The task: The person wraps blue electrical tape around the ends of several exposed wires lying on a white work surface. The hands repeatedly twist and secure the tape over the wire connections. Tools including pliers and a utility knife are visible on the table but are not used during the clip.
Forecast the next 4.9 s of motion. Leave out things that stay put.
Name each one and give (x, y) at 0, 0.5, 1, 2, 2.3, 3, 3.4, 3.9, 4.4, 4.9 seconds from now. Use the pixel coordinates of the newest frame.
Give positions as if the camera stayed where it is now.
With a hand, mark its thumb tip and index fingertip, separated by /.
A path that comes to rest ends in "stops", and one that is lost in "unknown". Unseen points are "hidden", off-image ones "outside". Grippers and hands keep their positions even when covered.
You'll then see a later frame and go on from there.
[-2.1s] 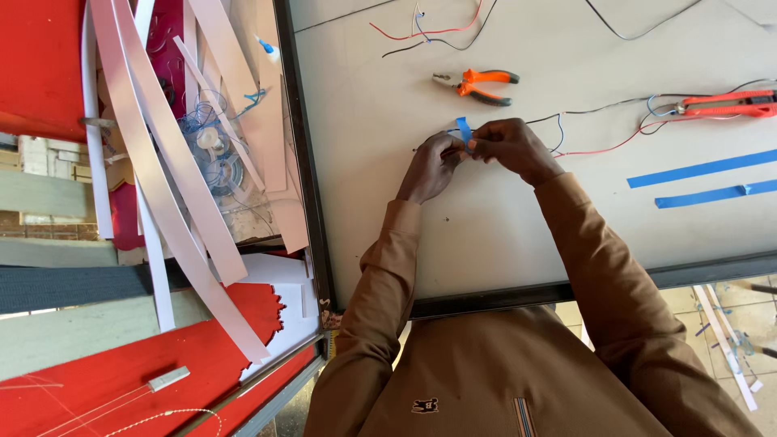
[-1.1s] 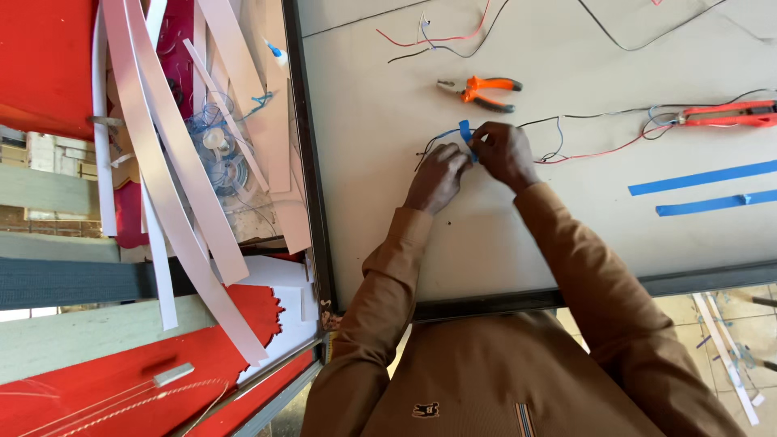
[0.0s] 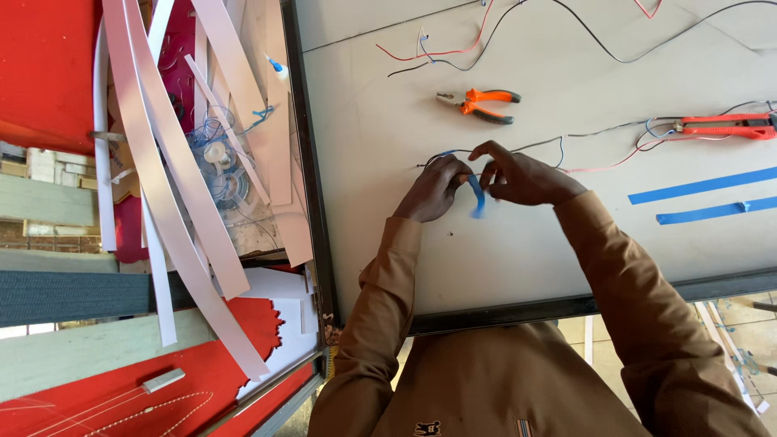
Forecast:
short piece of blue tape: (477, 195) (478, 175) (477, 153) (485, 163) (478, 158) (477, 179) (483, 158) (480, 167) (476, 182) (476, 152)
right hand: (494, 192)/(473, 162) (481, 167)/(477, 172) (482, 151)/(478, 152) (492, 159)/(487, 161) (486, 157)/(483, 162) (481, 167)/(484, 162) (490, 156)/(487, 157) (496, 156)/(491, 139) (482, 180)/(476, 172) (479, 152)/(474, 151)

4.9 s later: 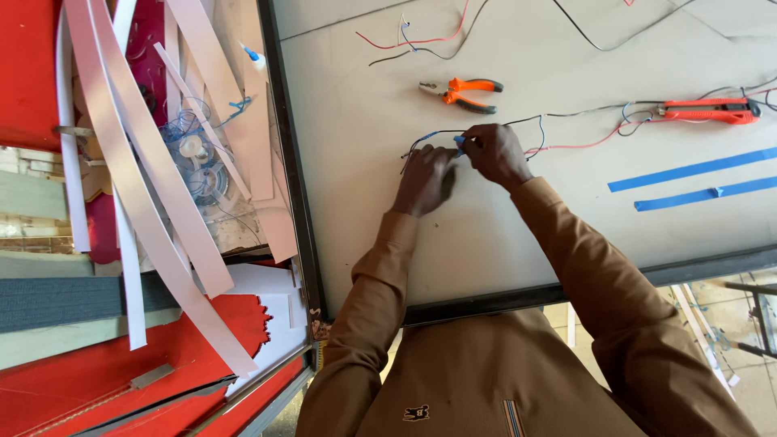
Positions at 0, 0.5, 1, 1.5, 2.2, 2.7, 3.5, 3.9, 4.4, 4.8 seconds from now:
short piece of blue tape: (460, 143) (465, 167) (466, 153) (469, 157) (474, 163) (459, 144) (473, 163) (459, 158) (460, 168) (468, 161)
left hand: (457, 167)/(461, 156) (462, 162)/(463, 165) (452, 162)/(462, 167) (463, 158)/(463, 155) (466, 158)/(471, 153) (458, 150)/(460, 162) (468, 165)/(471, 161) (453, 152)/(452, 163) (445, 165)/(457, 151) (462, 163)/(465, 168)
right hand: (463, 144)/(459, 142) (487, 169)/(472, 150) (470, 149)/(465, 151) (466, 146)/(466, 132) (485, 155)/(476, 145) (472, 164)/(467, 156) (481, 157)/(469, 161) (468, 168)/(466, 148) (468, 163)/(462, 168) (474, 160)/(462, 162)

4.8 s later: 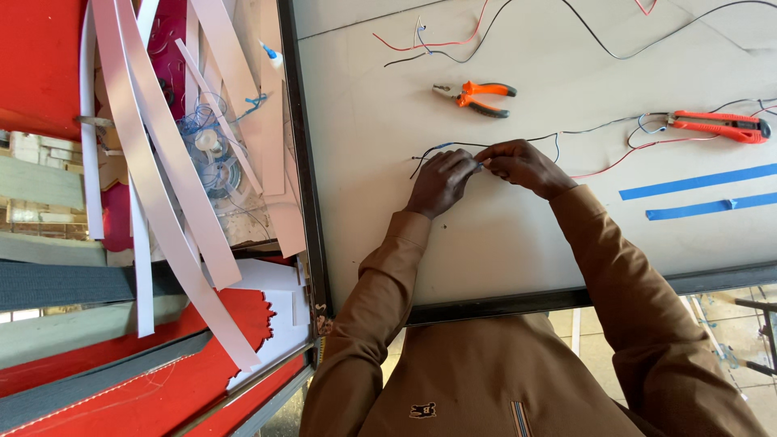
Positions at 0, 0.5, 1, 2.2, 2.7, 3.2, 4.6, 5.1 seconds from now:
red and black wire harness: (557, 151) (554, 147) (556, 146) (550, 150) (573, 163) (553, 144) stops
short piece of blue tape: (481, 165) (477, 165) (475, 165) (477, 163) (472, 161) stops
short piece of blue tape: (687, 210) (687, 210) (687, 210) (687, 210) (687, 210) (687, 210) (540, 183) (532, 152)
left hand: (475, 167)/(477, 172) (473, 160)/(467, 151) (471, 174)/(476, 170) (477, 163)/(473, 165) (556, 187)/(564, 170) (624, 204)/(637, 196) (540, 183)/(545, 173) (532, 186)/(536, 158)
right hand: (487, 164)/(474, 166) (486, 165)/(481, 165) (483, 161)/(480, 163) (489, 165)/(485, 164) (670, 195)/(665, 185) (730, 206)/(730, 206) (549, 182)/(543, 181) (534, 153)/(528, 156)

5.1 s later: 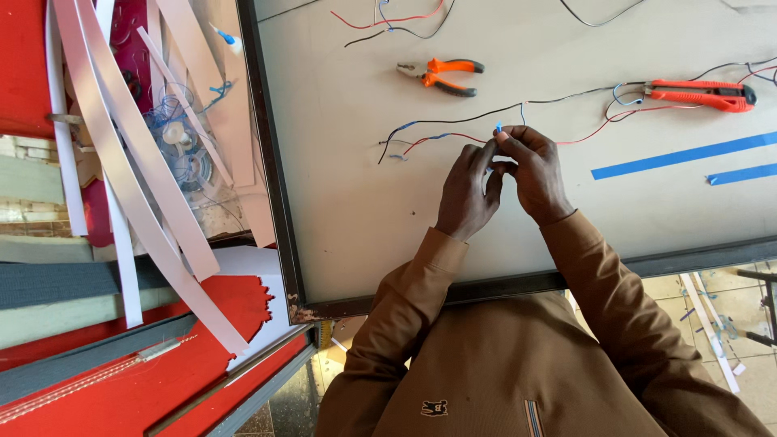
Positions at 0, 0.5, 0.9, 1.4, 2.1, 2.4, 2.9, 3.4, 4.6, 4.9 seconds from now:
red and black wire harness: (524, 119) (524, 119) (524, 119) (522, 119) (516, 119) (515, 118) (509, 120) (511, 123) (519, 128) (518, 125)
short piece of blue tape: (499, 131) (500, 128) (522, 129) (483, 171) (526, 155) (541, 154) (531, 166) (530, 155) (542, 144) (529, 132)
left hand: (498, 168)/(499, 138) (500, 175)/(498, 137) (474, 162)/(477, 130) (440, 140)/(436, 143) (508, 157)/(518, 134) (522, 151)/(537, 133) (521, 145)/(520, 142) (518, 138)/(522, 120) (526, 150)/(529, 155) (529, 149)/(528, 154)
right hand: (498, 133)/(494, 136) (501, 130)/(493, 131) (534, 115)/(526, 118) (478, 162)/(474, 167) (528, 146)/(521, 148) (542, 142)/(534, 146) (533, 156)/(525, 158) (530, 139)/(527, 140) (539, 122)/(536, 135) (545, 119)/(538, 129)

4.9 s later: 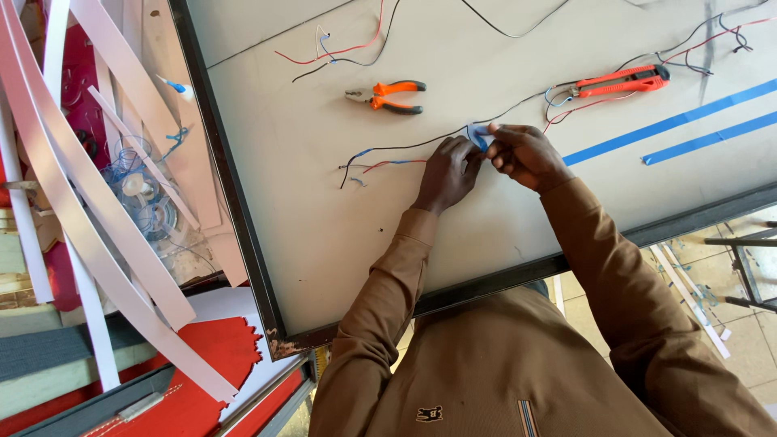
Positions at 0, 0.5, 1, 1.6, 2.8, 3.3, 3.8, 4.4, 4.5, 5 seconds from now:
short piece of blue tape: (480, 138) (471, 134) (484, 132) (481, 143) (491, 148) (491, 153) (496, 154) (496, 144) (494, 149) (497, 176)
right hand: (491, 125)/(486, 135) (486, 143)/(488, 149) (487, 141)/(487, 143) (498, 163)/(491, 130) (498, 146)/(491, 146) (512, 163)/(498, 142) (505, 145)/(499, 150) (506, 127)/(507, 123) (512, 140)/(512, 118) (502, 164)/(489, 165)

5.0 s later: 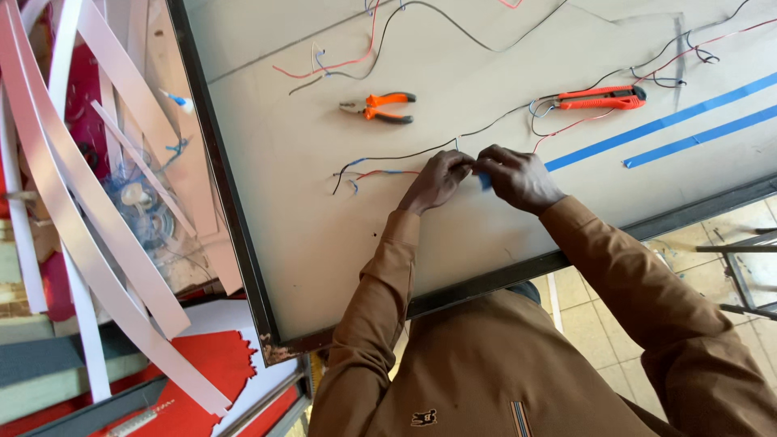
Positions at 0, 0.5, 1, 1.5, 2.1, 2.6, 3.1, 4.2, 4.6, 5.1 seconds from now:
short piece of blue tape: (484, 181) (485, 153) (475, 167) (481, 152) (475, 167) (478, 148) (478, 167) (486, 150) (475, 175) (482, 164)
left hand: (468, 165)/(480, 166) (477, 172)/(480, 158) (466, 157)/(477, 159) (474, 171)/(472, 168) (472, 155)/(479, 161) (472, 169)/(475, 162) (472, 164)/(480, 160) (480, 161)/(483, 158) (474, 189)/(478, 173) (478, 169)/(479, 166)
right hand: (489, 169)/(476, 170) (487, 156)/(477, 156) (480, 160)/(478, 147) (489, 151)/(479, 148) (484, 161)/(476, 144) (479, 147)/(481, 153) (496, 168)/(486, 136) (485, 149)/(477, 143) (487, 160)/(480, 152) (488, 161)/(481, 153)

